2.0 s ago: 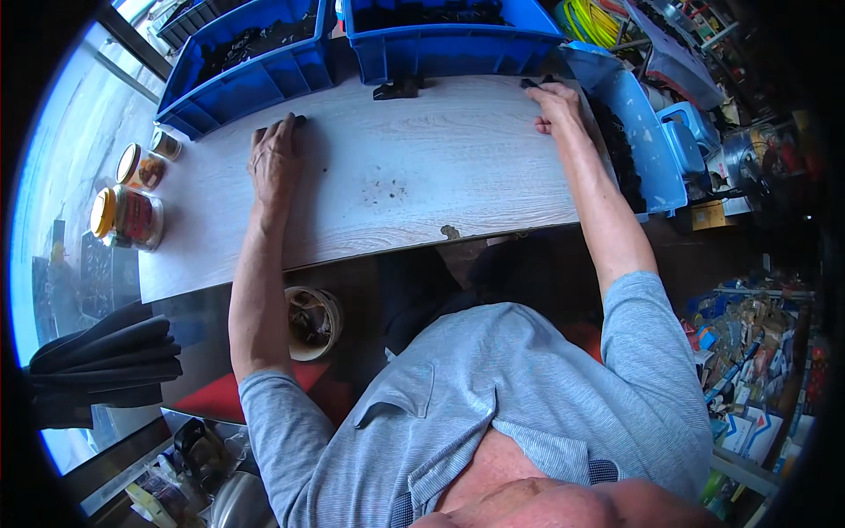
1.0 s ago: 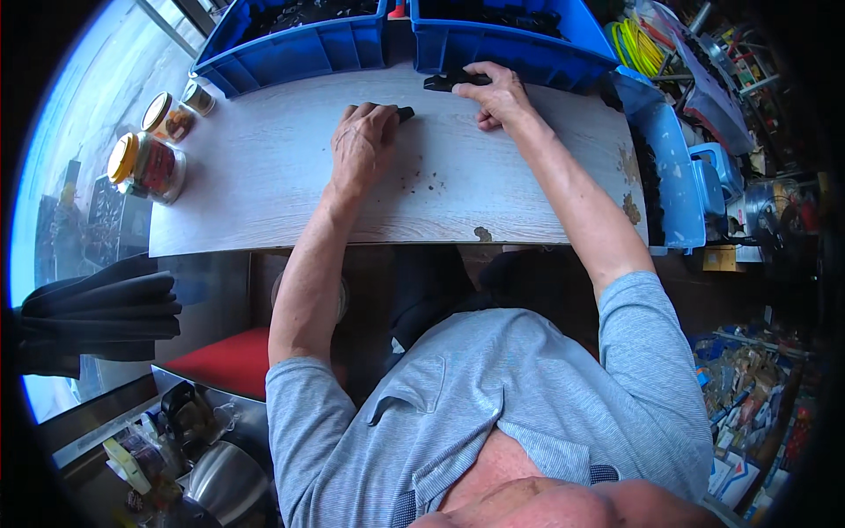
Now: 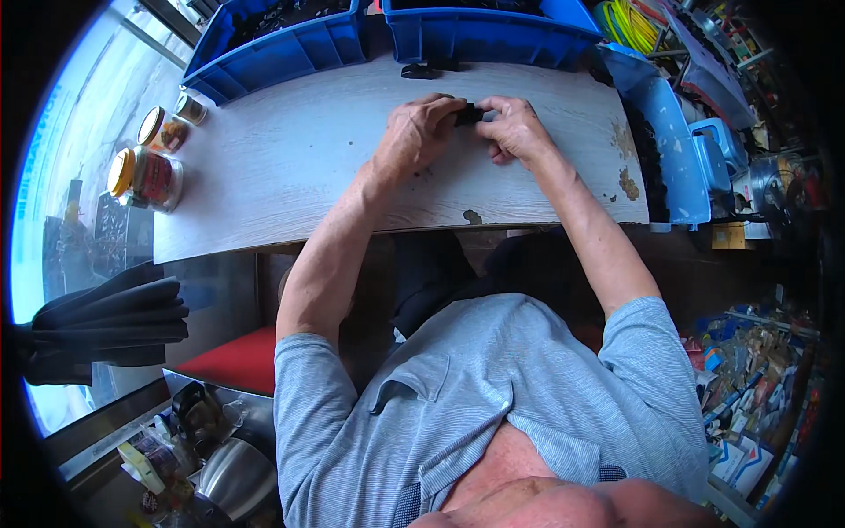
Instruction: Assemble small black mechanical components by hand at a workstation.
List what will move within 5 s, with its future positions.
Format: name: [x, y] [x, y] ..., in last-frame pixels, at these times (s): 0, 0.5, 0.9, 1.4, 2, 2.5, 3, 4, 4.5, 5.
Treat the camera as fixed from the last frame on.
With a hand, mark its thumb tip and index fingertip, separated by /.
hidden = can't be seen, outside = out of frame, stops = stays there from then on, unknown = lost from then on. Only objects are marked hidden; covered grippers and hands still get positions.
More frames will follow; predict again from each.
black plastic clip part: [461, 115] [461, 115] [461, 114] [463, 118] [455, 127] [474, 133] [507, 117] [592, 76] hidden hidden
black plastic housing: [475, 115] [471, 116] [468, 116] [471, 118] [461, 129] [478, 135] [510, 118] [595, 78] hidden hidden
black plastic housing: [420, 73] [420, 73] [420, 73] [420, 73] [420, 73] [420, 73] [420, 73] [460, 92] stops
row of assembled black components: [599, 74] [599, 74] [599, 74] [599, 74] [599, 74] [599, 74] [599, 74] [591, 71] [646, 146] [647, 158]
left hand: [451, 114]/[461, 99] [448, 117]/[459, 102] [448, 116]/[459, 102] [447, 122]/[464, 107] [449, 135]/[459, 108] [446, 131]/[452, 112] [414, 97]/[402, 66] [453, 107]/[459, 89] stops
right hand: [473, 126]/[471, 110] [466, 133]/[464, 113] [469, 134]/[464, 113] [469, 131]/[463, 111] [472, 130]/[469, 119] [480, 135]/[492, 123] [507, 124]/[513, 124] [591, 82]/[602, 79] [643, 134]/[647, 141] [632, 154]/[645, 141]

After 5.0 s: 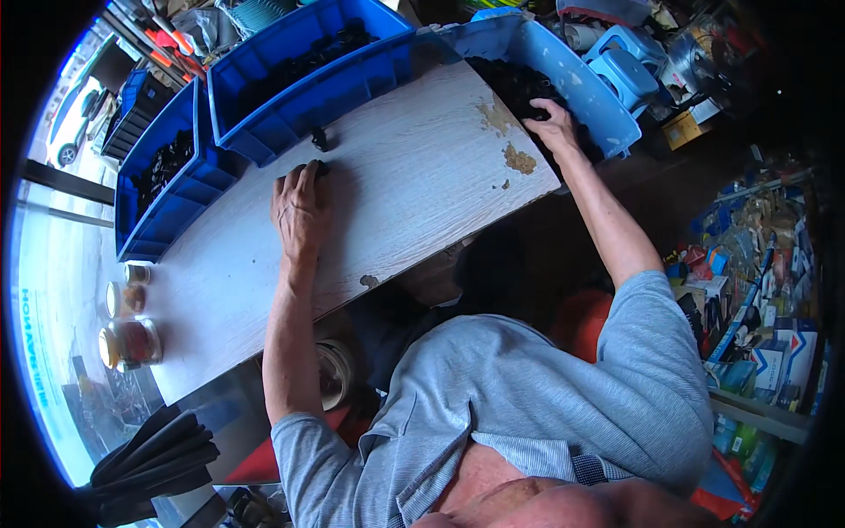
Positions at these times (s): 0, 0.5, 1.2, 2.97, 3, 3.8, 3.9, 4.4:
left hand: [317, 184]/[313, 163] [451, 165]/[448, 138] [459, 160]/[453, 134] [445, 161]/[441, 136] [445, 160]/[441, 136] [449, 162]/[447, 135] stops
right hand: [522, 117]/[530, 96] [504, 121]/[505, 105] [497, 115]/[501, 100] [548, 139]/[547, 128] [551, 140]/[550, 129] [525, 165]/[522, 137] [524, 161]/[522, 134] [513, 98]/[512, 79]

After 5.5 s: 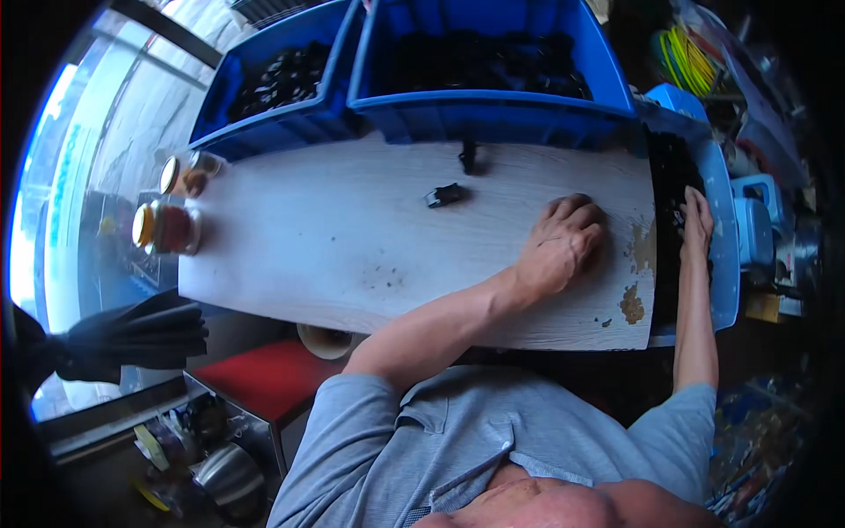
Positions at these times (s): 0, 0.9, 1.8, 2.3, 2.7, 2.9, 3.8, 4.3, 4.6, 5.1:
handful of black clip parts: hidden hidden hidden hidden hidden hidden [288, 71] [245, 65] [207, 119] [274, 169]
left hand: [593, 249]/[597, 233] [520, 322]/[531, 302] [249, 190]/[236, 173] [284, 96]/[265, 71] [296, 102]/[293, 75] [304, 100]/[301, 73] [299, 79]/[301, 61] [256, 53]/[254, 46] [226, 108]/[216, 101] [286, 164]/[274, 150]
right hand: [687, 189]/[690, 186] [639, 199]/[642, 192] [426, 205]/[429, 196] [375, 206]/[371, 197] [381, 197]/[373, 190] [390, 190]/[380, 183] [388, 190]/[379, 181] stops

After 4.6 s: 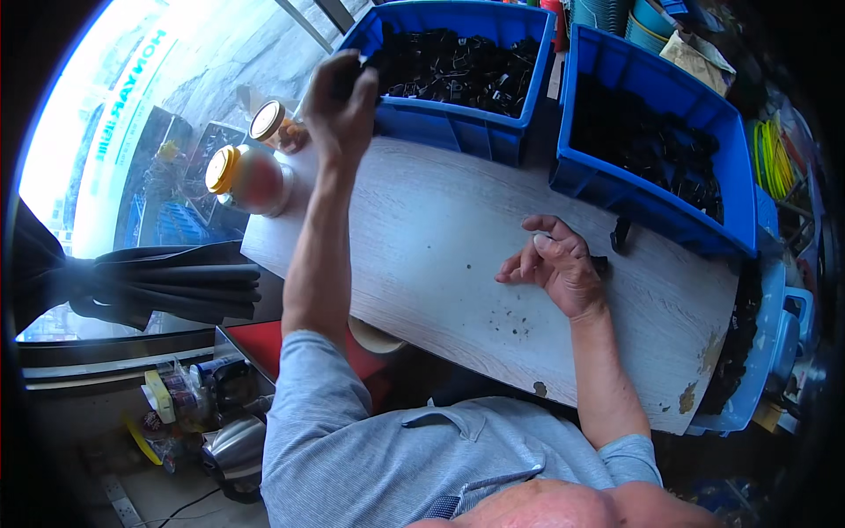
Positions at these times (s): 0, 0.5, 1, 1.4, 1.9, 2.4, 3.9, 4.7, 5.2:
handful of black clip parts: [347, 79] [405, 162] [403, 170] stops
handful of black clip parts: hidden hidden hidden hidden hidden hidden [438, 69] [350, 74] [415, 160]
left hand: [373, 75]/[360, 61] [418, 160]/[407, 140] [418, 201]/[377, 164] [429, 150]/[395, 108] [483, 72]/[465, 33] [457, 79]/[455, 43] [440, 68]/[442, 57] [384, 69]/[372, 58] [433, 159]/[422, 135]
right hand: [539, 242]/[523, 224] [542, 240]/[525, 221] [544, 238]/[526, 220] [542, 238]/[524, 222] [535, 241]/[518, 223] [526, 243]/[510, 227] [520, 237]/[500, 225] [537, 241]/[519, 225] [537, 240]/[519, 225]

